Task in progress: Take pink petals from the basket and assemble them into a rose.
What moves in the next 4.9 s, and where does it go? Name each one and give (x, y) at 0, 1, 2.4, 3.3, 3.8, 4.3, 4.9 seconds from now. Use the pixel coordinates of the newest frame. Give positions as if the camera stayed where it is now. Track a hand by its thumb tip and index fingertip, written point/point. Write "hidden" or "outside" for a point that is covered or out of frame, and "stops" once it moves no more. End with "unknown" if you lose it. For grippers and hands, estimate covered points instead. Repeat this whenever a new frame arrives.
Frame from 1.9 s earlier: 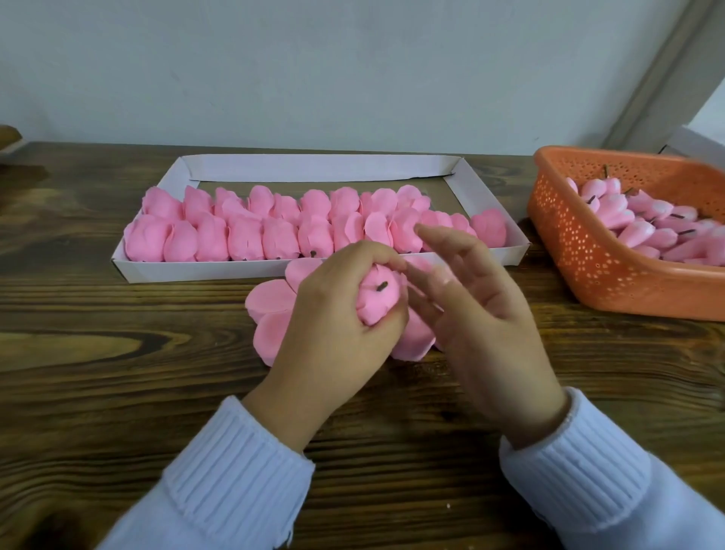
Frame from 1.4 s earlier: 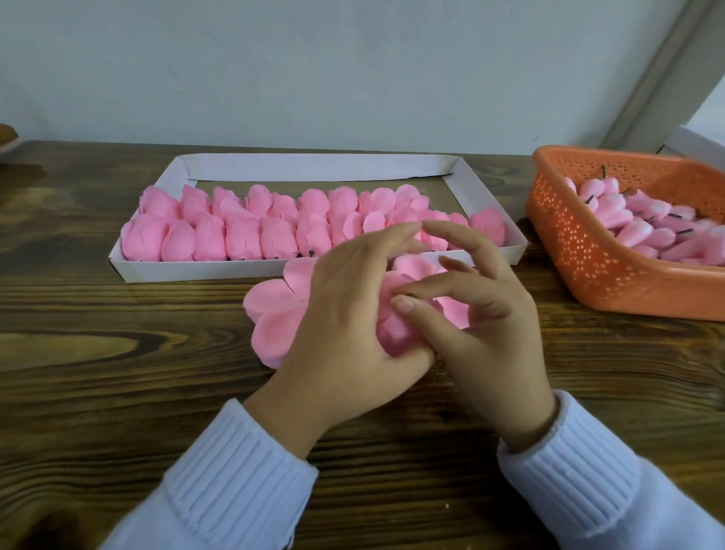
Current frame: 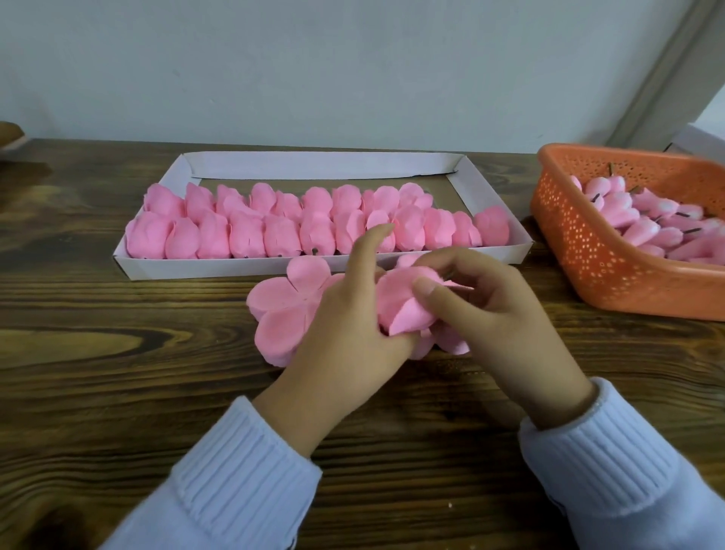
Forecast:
pink layered rose: (408, 299) (386, 282) (374, 274) (386, 278) (387, 274) (391, 284) (395, 289)
left hand: (428, 322)/(399, 217) (449, 303)/(455, 253) (421, 295)/(412, 262) (434, 303)/(433, 266) (439, 295)/(427, 256) (439, 313)/(436, 273) (435, 315)/(437, 291)
right hand: (414, 283)/(405, 281) (412, 266)/(359, 295) (420, 291)/(397, 280) (419, 295)/(413, 282) (432, 295)/(425, 287) (424, 301)/(421, 298) (421, 304)/(429, 284)

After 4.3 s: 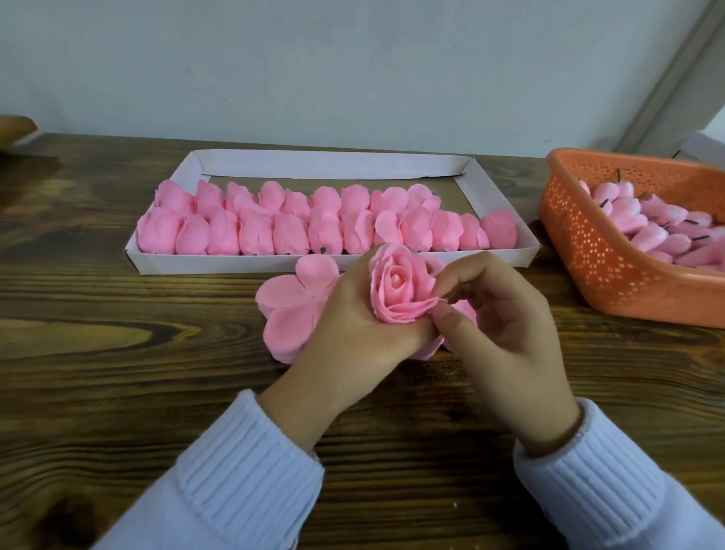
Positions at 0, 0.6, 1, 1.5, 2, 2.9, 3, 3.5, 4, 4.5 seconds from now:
pink layered rose: (401, 284) (404, 288) (406, 292) (391, 290) (390, 291) (378, 279) (387, 283) (399, 294) (406, 297) (406, 294)
left hand: (448, 314)/(446, 273) (444, 315)/(447, 292) (450, 316)/(455, 300) (451, 306)/(441, 292) (456, 312)/(439, 304) (451, 285)/(416, 272) (464, 301)/(425, 275) (448, 323)/(444, 281) (453, 328)/(446, 278) (452, 316)/(442, 288)
right hand: (433, 301)/(431, 298) (430, 304)/(439, 284) (436, 297)/(453, 269) (427, 293)/(409, 325) (394, 315)/(387, 344) (444, 285)/(438, 269) (454, 285)/(448, 279) (433, 290)/(422, 267) (436, 304)/(425, 299) (449, 300)/(443, 299)

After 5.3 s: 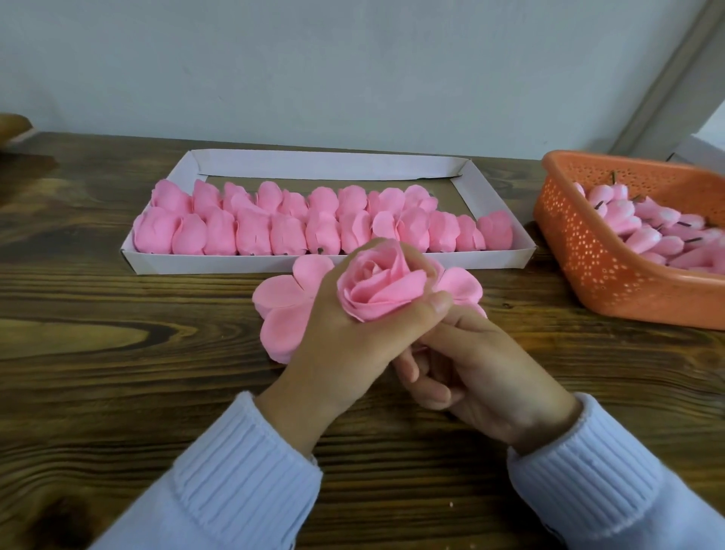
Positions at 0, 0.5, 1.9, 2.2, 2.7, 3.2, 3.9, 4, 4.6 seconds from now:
pink layered rose: (381, 282) (391, 298) (392, 300) (396, 306) (406, 309) (394, 302) (393, 306) stops
left hand: (447, 297)/(438, 282) (452, 304)/(447, 285) (463, 311)/(465, 292) (463, 315)/(472, 284) (467, 321)/(476, 289) (461, 301)/(476, 280) (466, 313)/(476, 286) (463, 308)/(473, 288) (464, 307)/(476, 305)
right hand: (401, 317)/(408, 358) (416, 312)/(367, 324) (415, 304)/(362, 279) (408, 310)/(365, 292) (402, 294)/(373, 287) (416, 288)/(370, 294) (406, 310)/(363, 296) (405, 311)/(361, 294) (416, 306)/(366, 281)

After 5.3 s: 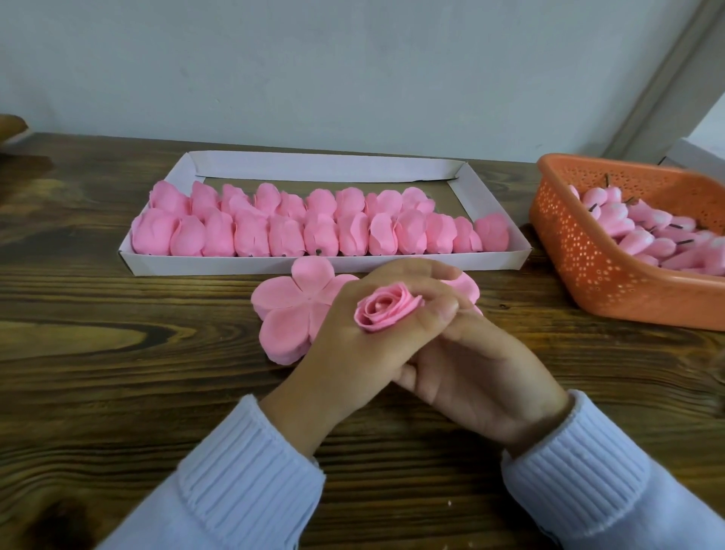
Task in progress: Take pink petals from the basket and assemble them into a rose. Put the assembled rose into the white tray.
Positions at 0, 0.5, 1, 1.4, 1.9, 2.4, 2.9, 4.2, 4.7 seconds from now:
pink layered rose: (387, 307) (389, 313) (385, 308) (391, 315) (386, 309) (399, 328) (449, 172) (444, 202) (444, 202)
left hand: (449, 303)/(468, 308) (457, 311)/(478, 299) (453, 296)/(469, 302) (456, 307)/(474, 293) (455, 298)/(464, 288) (432, 286)/(453, 280) (356, 239)/(354, 223) (383, 253)/(382, 241) (373, 257)/(380, 248)
right hand: (421, 312)/(365, 279) (408, 313)/(365, 289) (419, 320)/(366, 283) (401, 323)/(363, 288) (408, 322)/(368, 284) (405, 348)/(381, 311) (449, 177)/(439, 155) (524, 92)/(515, 97) unknown

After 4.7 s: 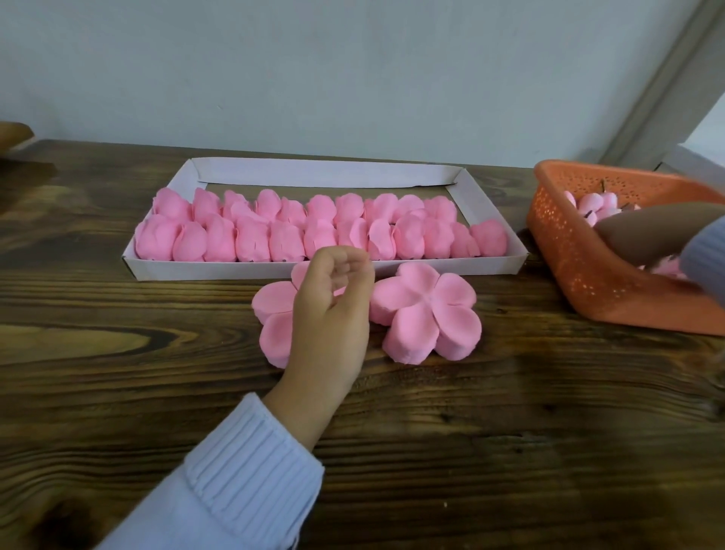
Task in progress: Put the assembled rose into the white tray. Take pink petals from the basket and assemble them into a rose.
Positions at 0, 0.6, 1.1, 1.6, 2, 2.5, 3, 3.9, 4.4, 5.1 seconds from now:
pink rose bud with stem: hidden (626, 185) (482, 242) (470, 252) (470, 252) (467, 253) (497, 240) (464, 268) (459, 274) hidden
pink five-lobed petal sheet: (426, 302) (426, 302) (426, 302) (426, 302) (426, 302) (426, 300) (426, 296) (412, 287) (402, 272) (466, 278)
left hand: (372, 264)/(377, 255) (374, 272)/(382, 261) (382, 282)/(390, 265) (384, 291)/(388, 282) (383, 300)/(392, 284) (378, 299)/(384, 290) (397, 272)/(390, 287) (373, 253)/(385, 271) (408, 263)/(397, 227) (464, 305)/(465, 216)

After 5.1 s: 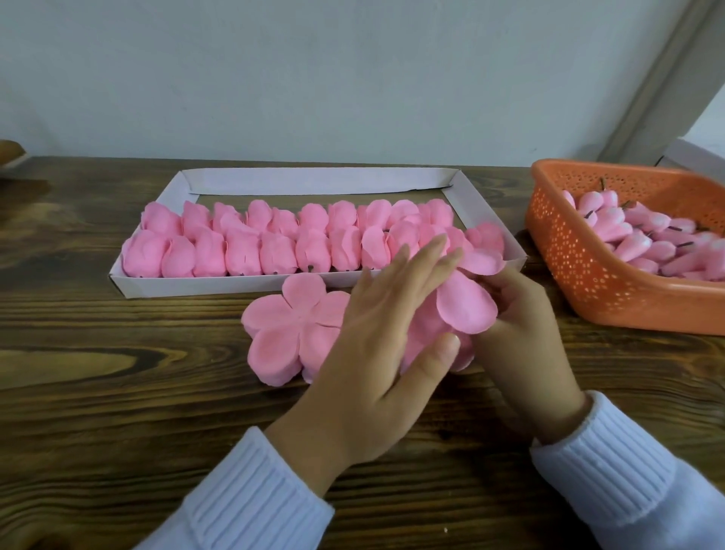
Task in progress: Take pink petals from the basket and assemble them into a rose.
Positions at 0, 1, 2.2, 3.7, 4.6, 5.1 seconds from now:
pink rose bud with stem: hidden (378, 316) (409, 337) (458, 294) (450, 298) (449, 300)
pink five-lobed petal sheet: (459, 289) (380, 317) (412, 336) (458, 297) (450, 300) (449, 302)
left hand: (457, 321)/(454, 226) (417, 301)/(412, 285) (448, 340)/(423, 250) (298, 287)/(292, 275) (293, 282)/(293, 268) (292, 287)/(300, 268)
right hand: (441, 300)/(430, 269) (406, 341)/(392, 287) (418, 315)/(414, 321) (403, 300)/(416, 287) (399, 304)/(409, 294) (394, 307)/(407, 298)

